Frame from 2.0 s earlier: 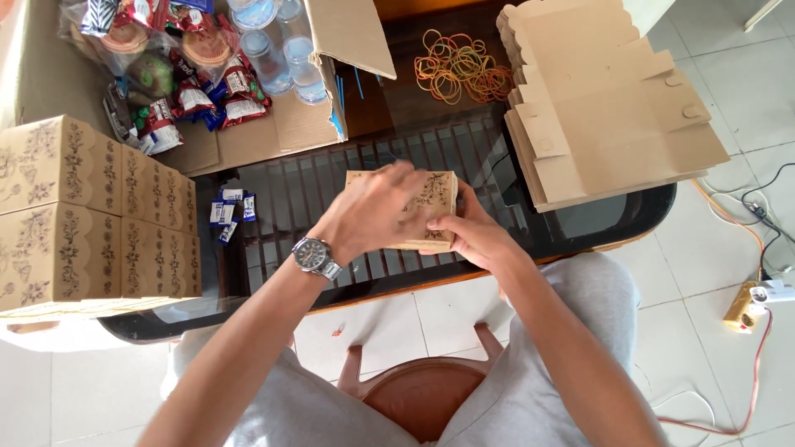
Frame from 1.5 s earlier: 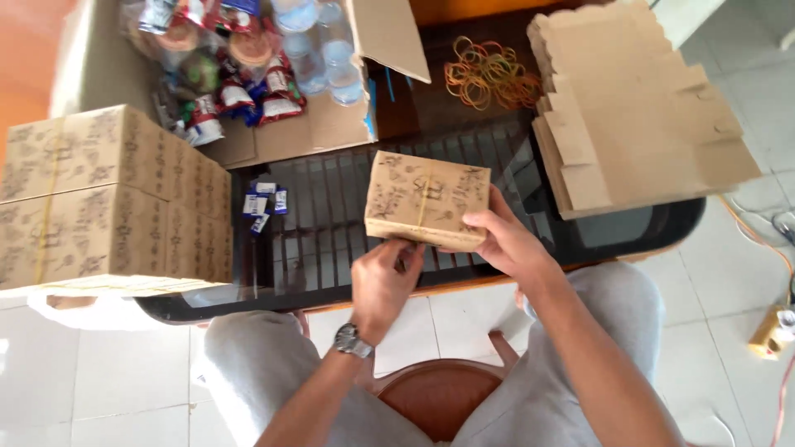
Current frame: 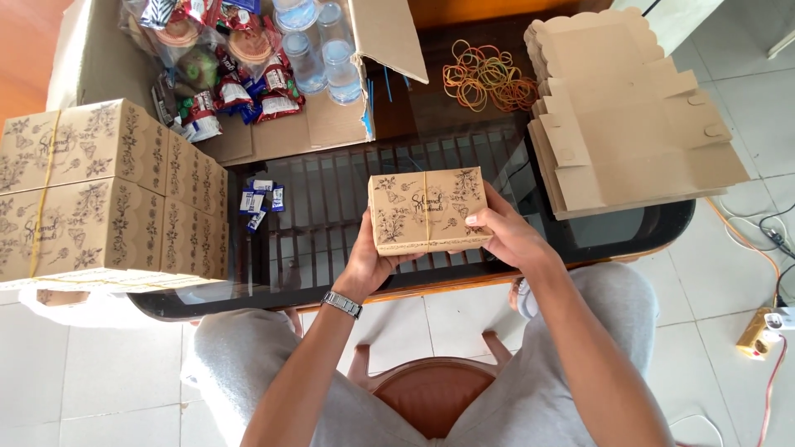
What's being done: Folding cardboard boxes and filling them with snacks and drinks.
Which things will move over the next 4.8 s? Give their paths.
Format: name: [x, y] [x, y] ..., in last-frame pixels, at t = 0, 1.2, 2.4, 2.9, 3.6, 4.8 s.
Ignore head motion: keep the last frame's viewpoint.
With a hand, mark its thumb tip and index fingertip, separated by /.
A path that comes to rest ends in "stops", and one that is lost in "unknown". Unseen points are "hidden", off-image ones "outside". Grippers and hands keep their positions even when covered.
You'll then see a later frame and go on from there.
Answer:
yellow rubber band: [427, 210] [420, 214] [416, 211] [418, 188] [418, 188] [421, 208]
left hand: [369, 202]/[404, 209] [421, 265]/[409, 194] [411, 257]/[409, 171] [428, 254]/[426, 193] [425, 252]/[428, 196] [426, 235]/[417, 195]
right hand: [468, 223]/[463, 175] [460, 229]/[454, 180] [457, 226]/[456, 175] [459, 218]/[459, 178] [455, 191]/[464, 179] [451, 198]/[463, 183]

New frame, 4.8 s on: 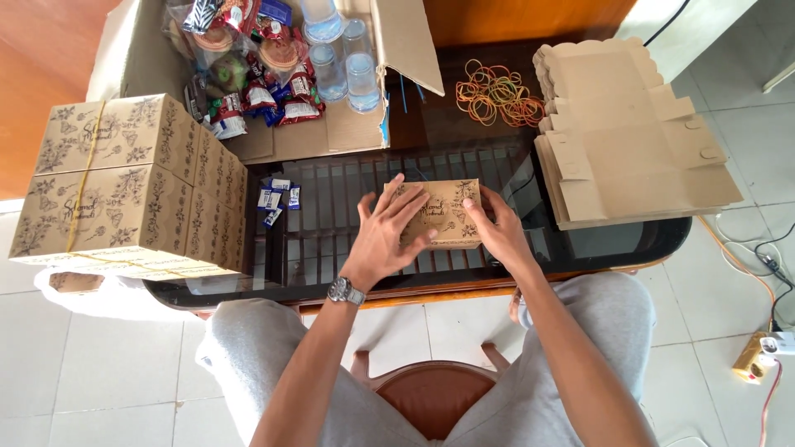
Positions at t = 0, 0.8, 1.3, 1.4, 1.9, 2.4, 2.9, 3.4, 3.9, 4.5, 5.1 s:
floral printed kraft snack box: [432, 214] [433, 215] [420, 209] [403, 194] [77, 86] [36, 108] [47, 113] [41, 114] [43, 111] [31, 113] [46, 110]
yellow rubber band: [432, 210] [430, 214] [415, 208] [397, 192] [49, 67] [8, 99] [15, 107] [11, 104] [13, 101] outside [16, 97]
left hand: [437, 234]/[429, 198] [387, 222]/[378, 195] [374, 213]/[364, 183] [356, 198]/[345, 165] outside/[6, 35] outside outside outside outside/[3, 122] outside outside
right hand: [462, 201]/[473, 189] [486, 207]/[483, 183] [461, 212]/[467, 180] [443, 194]/[450, 159] [128, 76]/[147, 21] [72, 98]/[111, 51] [80, 103]/[126, 64] [74, 105]/[95, 89] [83, 104]/[108, 114] [46, 92]/[123, 90] [324, 130]/[317, 121]

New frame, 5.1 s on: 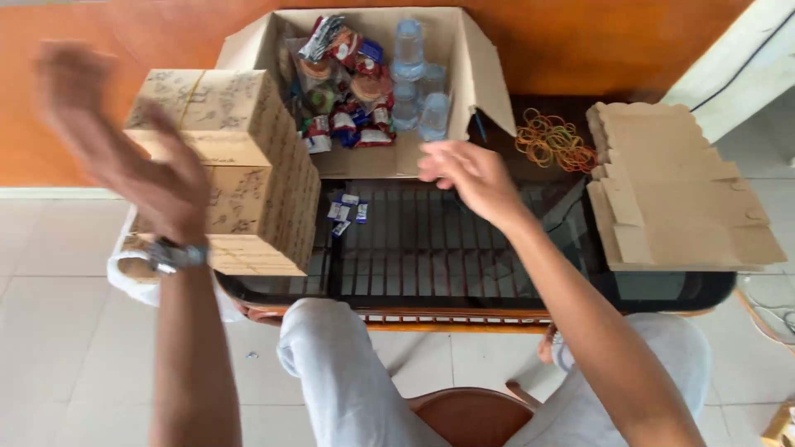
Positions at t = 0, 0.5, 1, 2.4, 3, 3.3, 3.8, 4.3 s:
scalloped kraft cardboard box blank: [674, 186] [674, 186] [675, 183] [547, 223] [531, 220] [519, 219] [515, 221] [514, 224]
left hand: [147, 90]/[101, 51] [444, 248]/[442, 234] [442, 250]/[438, 235] [503, 231]/[494, 224] [464, 226]/[454, 228] [450, 251]/[441, 225] [499, 317]/[505, 270] [477, 320]/[487, 274]
right hand: [436, 153]/[423, 146] [598, 199]/[625, 185] [647, 193]/[636, 209] [505, 228]/[502, 227] [490, 281]/[489, 245] [517, 317]/[517, 263] [518, 314]/[508, 269] [532, 320]/[532, 276]

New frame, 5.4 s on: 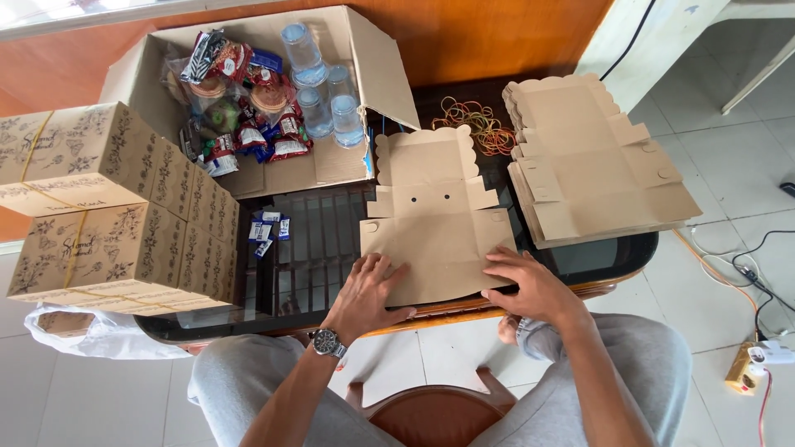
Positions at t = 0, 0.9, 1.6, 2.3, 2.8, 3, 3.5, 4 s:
left hand: [408, 316]/[405, 273] [376, 255]/[369, 242] [375, 260]/[362, 232] [426, 282]/[431, 263] [435, 291]/[436, 265] stops
right hand: [484, 295]/[482, 275] [505, 247]/[514, 228] [496, 249]/[485, 237] [477, 261]/[452, 249] [468, 266]/[450, 254] [454, 284]/[441, 268] [463, 276]/[453, 268] [499, 270]/[490, 264]

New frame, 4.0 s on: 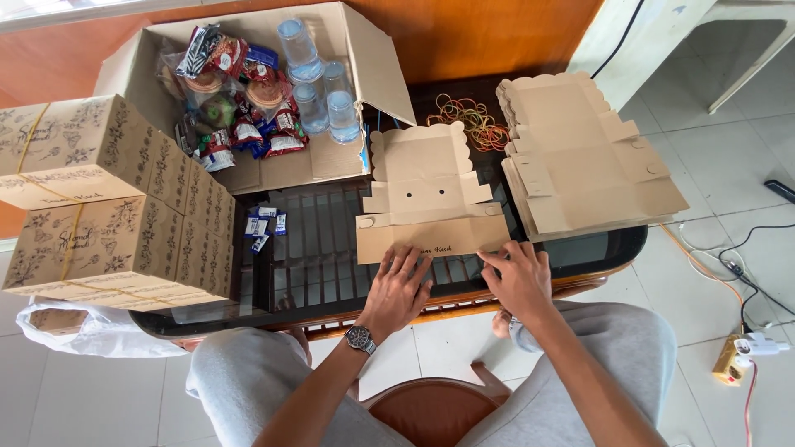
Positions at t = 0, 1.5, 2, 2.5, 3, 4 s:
left hand: [430, 283]/[430, 261] [459, 285]/[450, 259] [435, 286]/[427, 261] [404, 277]/[399, 269] [378, 274]/[378, 272] [398, 273]/[390, 256]
right hand: [492, 264]/[483, 258] [460, 264]/[462, 262] [457, 265]/[462, 259] [454, 266]/[461, 258] [455, 264]/[462, 258] [455, 262]/[453, 236]

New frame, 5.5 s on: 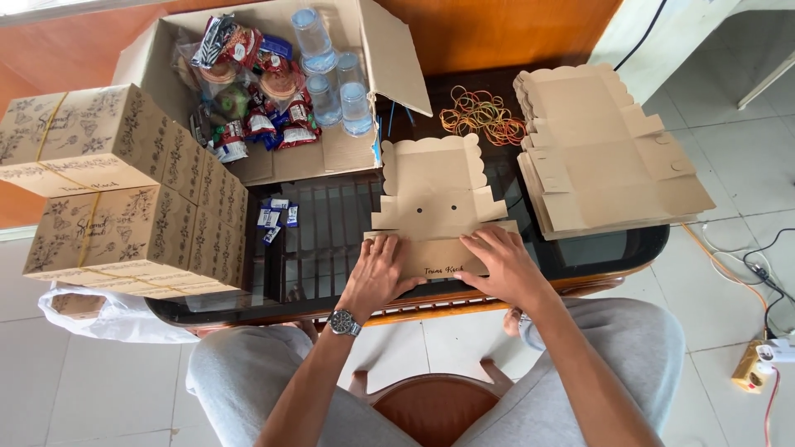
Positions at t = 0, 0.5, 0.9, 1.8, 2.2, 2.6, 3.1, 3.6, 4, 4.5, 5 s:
scalloped kraft cardboard box blank: [437, 215] [441, 217] [439, 218] [436, 222] [435, 232] [435, 231] [432, 233] [431, 226] stops
left hand: [421, 282]/[405, 242] [422, 291]/[404, 247] [418, 273]/[405, 245] [392, 273]/[397, 254] [379, 297]/[385, 266] [379, 294]/[384, 258] [377, 274]/[383, 266] [369, 257]/[366, 252] [367, 253]/[347, 227] [369, 254]/[358, 235] [393, 269]/[407, 266]
right hand: [458, 273]/[461, 241] [462, 271]/[463, 250] [458, 282]/[462, 253] [483, 273]/[480, 248] [512, 276]/[490, 255] [511, 275]/[495, 254] [504, 266]/[495, 258] [500, 245]/[510, 251] [502, 241]/[515, 231] [500, 244]/[513, 229] [486, 256]/[466, 248]

